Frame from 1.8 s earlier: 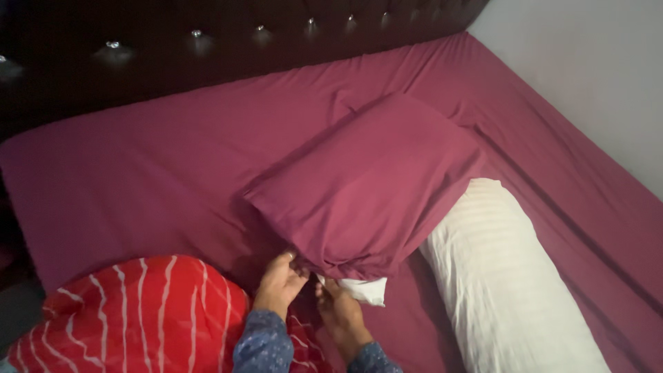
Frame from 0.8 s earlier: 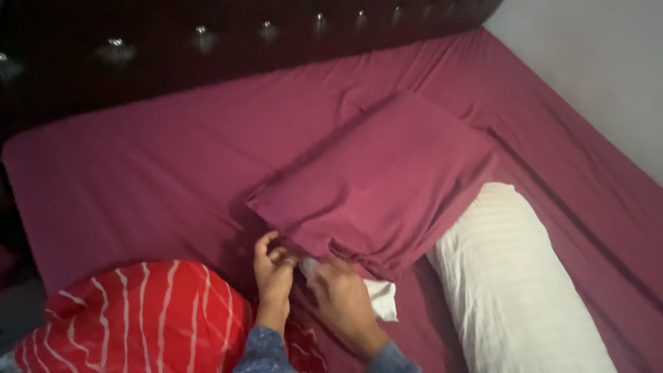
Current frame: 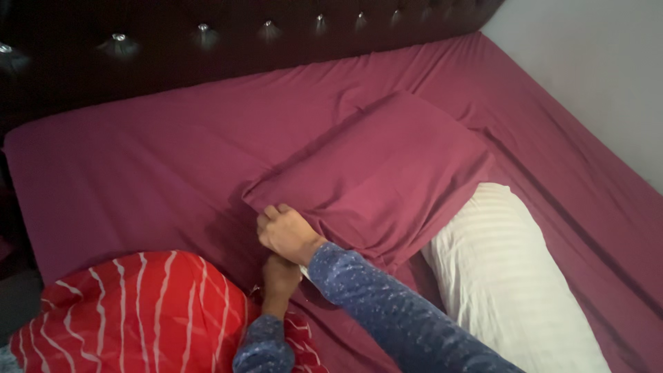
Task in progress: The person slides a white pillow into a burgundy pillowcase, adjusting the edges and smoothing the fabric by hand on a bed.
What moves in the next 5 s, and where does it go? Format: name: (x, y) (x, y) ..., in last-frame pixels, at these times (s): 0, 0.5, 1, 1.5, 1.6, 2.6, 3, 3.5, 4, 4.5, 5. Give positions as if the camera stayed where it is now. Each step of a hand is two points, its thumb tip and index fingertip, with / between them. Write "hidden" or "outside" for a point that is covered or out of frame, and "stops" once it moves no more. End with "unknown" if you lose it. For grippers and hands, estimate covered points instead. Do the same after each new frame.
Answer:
white striped pillow: (305, 271) (323, 264) (322, 268) (315, 275) (315, 280) (329, 249) (315, 247) (311, 246) (301, 238) (307, 234) (317, 248)
burgundy pillowcase: (378, 181) (388, 173) (385, 173) (389, 179) (388, 179) (408, 164) (403, 175) (404, 185) (388, 178) (388, 172) (386, 170)
left hand: (295, 255)/(296, 262) (311, 267)/(306, 276) (277, 243)/(284, 233) (281, 235)/(284, 235) (286, 241)/(287, 242) (287, 236)/(291, 243) (327, 267)/(313, 270) (322, 266)/(314, 285) (309, 250)/(303, 272) (328, 274)/(323, 277) (329, 297)/(329, 271)
right hand: (270, 238)/(268, 231) (283, 182)/(289, 177) (281, 213)/(274, 198) (274, 220)/(272, 197) (270, 216)/(270, 205) (339, 175)/(350, 164) (333, 206)/(323, 187) (333, 244)/(345, 208) (363, 262)/(375, 246) (379, 243)/(384, 229) (398, 233)/(403, 220)

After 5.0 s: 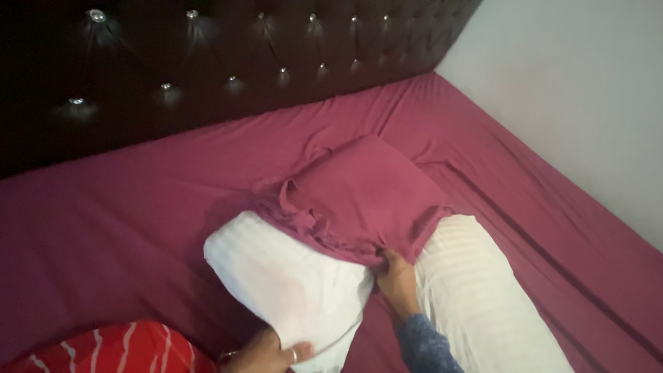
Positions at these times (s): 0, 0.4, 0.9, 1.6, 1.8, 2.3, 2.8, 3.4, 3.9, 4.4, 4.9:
white striped pillow: (293, 288) (291, 293) (273, 290) (282, 284) (292, 276) (285, 280) (289, 276) (239, 260) (229, 264) (227, 255) (233, 244)
burgundy pillowcase: (360, 202) (360, 206) (348, 201) (369, 202) (371, 192) (362, 203) (370, 204) (362, 203) (349, 203) (345, 201) (352, 201)
left hand: (307, 340)/(307, 311) (274, 265)/(257, 235) (267, 257)/(226, 219) (256, 269)/(241, 283) (250, 271)/(238, 282) (257, 279)/(221, 282) (317, 318)/(311, 305) (201, 270)/(200, 278) (301, 301)/(289, 262) (284, 282)/(281, 274) (282, 285)/(283, 287)
right hand: (377, 264)/(381, 251) (338, 268)/(337, 232) (255, 238)/(259, 206) (279, 209)/(283, 208) (302, 193)/(304, 190) (296, 239)/(306, 208) (309, 268)/(313, 239) (311, 239)/(308, 217) (304, 266)/(304, 237) (311, 287)/(304, 244) (323, 288)/(316, 239)

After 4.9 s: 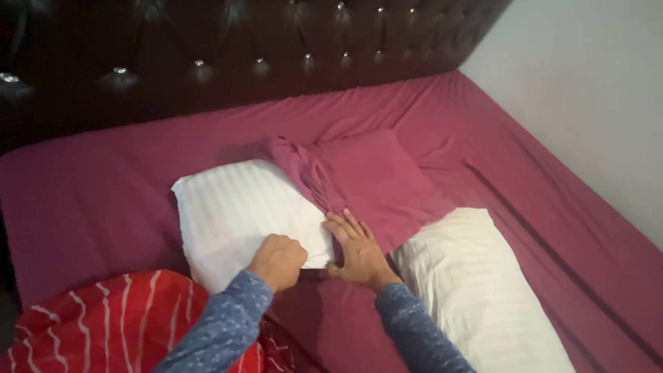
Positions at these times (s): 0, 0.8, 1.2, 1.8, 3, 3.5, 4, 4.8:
white striped pillow: (249, 223) (228, 264) (236, 266) (231, 264) (235, 252) (224, 259) (229, 266) (225, 259)
burgundy pillowcase: (363, 189) (351, 209) (363, 206) (354, 208) (374, 216) (362, 217) (367, 212) (361, 209)
left hand: (293, 265)/(293, 266) (282, 316)/(273, 314) (259, 220)/(250, 199) (245, 202)/(219, 187) (240, 214)/(219, 192) (297, 303)/(292, 242) (321, 283)/(312, 270) (282, 302)/(280, 305)
right hand: (331, 269)/(327, 222) (328, 290)/(329, 250) (281, 224)/(283, 199) (251, 207)/(253, 187) (309, 196)/(316, 179) (299, 240)/(306, 216) (329, 282)/(344, 255) (366, 275)/(370, 259)

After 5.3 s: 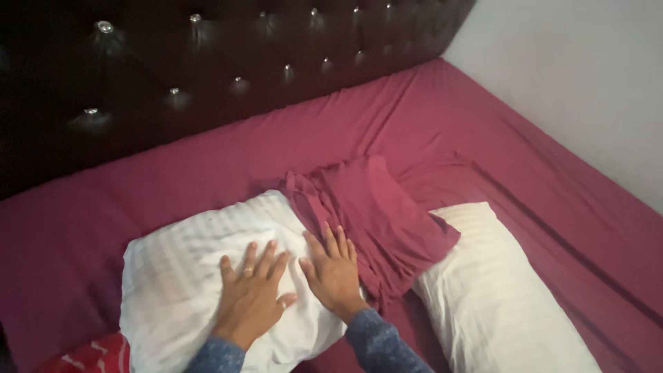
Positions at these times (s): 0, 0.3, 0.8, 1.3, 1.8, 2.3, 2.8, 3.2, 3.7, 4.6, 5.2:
white striped pillow: (228, 285) (229, 279) (227, 269) (226, 271) (234, 265) (225, 272) (232, 283) (232, 276) (235, 276) (227, 274) (229, 255)
burgundy pillowcase: (368, 226) (369, 224) (368, 220) (372, 221) (380, 218) (372, 221) (377, 223) (376, 213) (374, 210) (373, 221) (374, 218)
left hand: (293, 299)/(288, 253) (295, 284)/(269, 224) (295, 262)/(262, 208) (273, 223)/(241, 214) (268, 218)/(259, 227) (279, 242)/(249, 216) (336, 331)/(318, 268) (339, 297)/(338, 277) (341, 299)/(339, 296) (324, 312)/(308, 240) (322, 253)/(285, 200)
right hand: (302, 261)/(308, 232) (289, 238)/(297, 214) (275, 213)/(281, 198) (282, 205)/(287, 202) (316, 190)/(320, 188) (301, 217)/(306, 203) (326, 263)/(334, 239) (354, 287)/(356, 259) (375, 281)/(366, 255) (315, 248)/(316, 225) (301, 210)/(301, 195)

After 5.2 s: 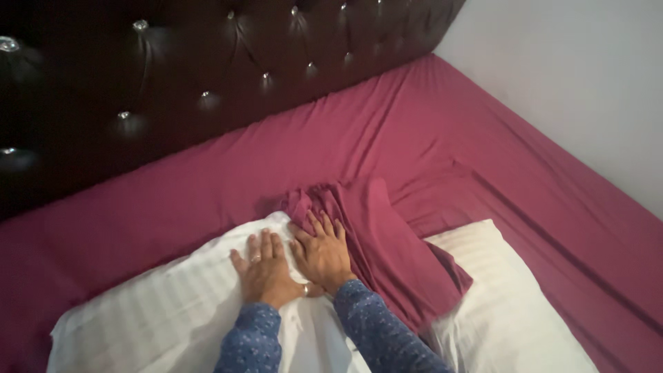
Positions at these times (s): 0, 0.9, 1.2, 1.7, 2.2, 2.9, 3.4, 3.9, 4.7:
white striped pillow: (207, 309) (203, 313) (194, 320) (217, 344) (208, 335) (215, 349) (201, 359) (194, 356) (208, 315)
burgundy pillowcase: (378, 249) (391, 247) (389, 252) (391, 257) (384, 243) (388, 243) (386, 257) (388, 265) (387, 252)
left hand: (320, 295)/(273, 232) (301, 273)/(281, 260) (316, 301)/(271, 243) outside/(331, 295) (358, 334)/(354, 310) (348, 364)/(345, 343) outside (322, 352)/(292, 273) (320, 274)/(274, 225)
right hand: (292, 243)/(292, 223) (321, 228)/(316, 215) (311, 241)/(312, 221) (337, 287)/(334, 260) (374, 310)/(374, 279) (397, 297)/(401, 270) (378, 313)/(390, 284) (311, 280)/(316, 253) (307, 227)/(309, 211)

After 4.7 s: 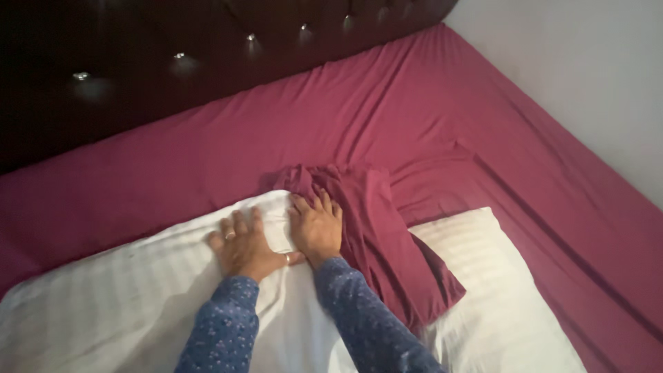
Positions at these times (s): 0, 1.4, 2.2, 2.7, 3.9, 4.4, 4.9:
white striped pillow: (181, 300) (178, 313) (178, 313) (187, 310) (182, 326) (174, 339) (157, 349)
burgundy pillowcase: (375, 240) (379, 245) (384, 238) (377, 246) (381, 247) (380, 248) (377, 257)
left hand: (302, 261)/(257, 208) (285, 233)/(266, 226) (266, 258)/(239, 224) (327, 315)/(320, 279) (358, 356)/(349, 341) (326, 370)/(326, 368) outside/(317, 337)
right hand: (292, 211)/(295, 194) (304, 209)/(300, 193) (323, 209)/(321, 194) (317, 249)/(323, 225) (354, 320)/(352, 280) (381, 309)/(369, 282) (350, 308)/(354, 283)

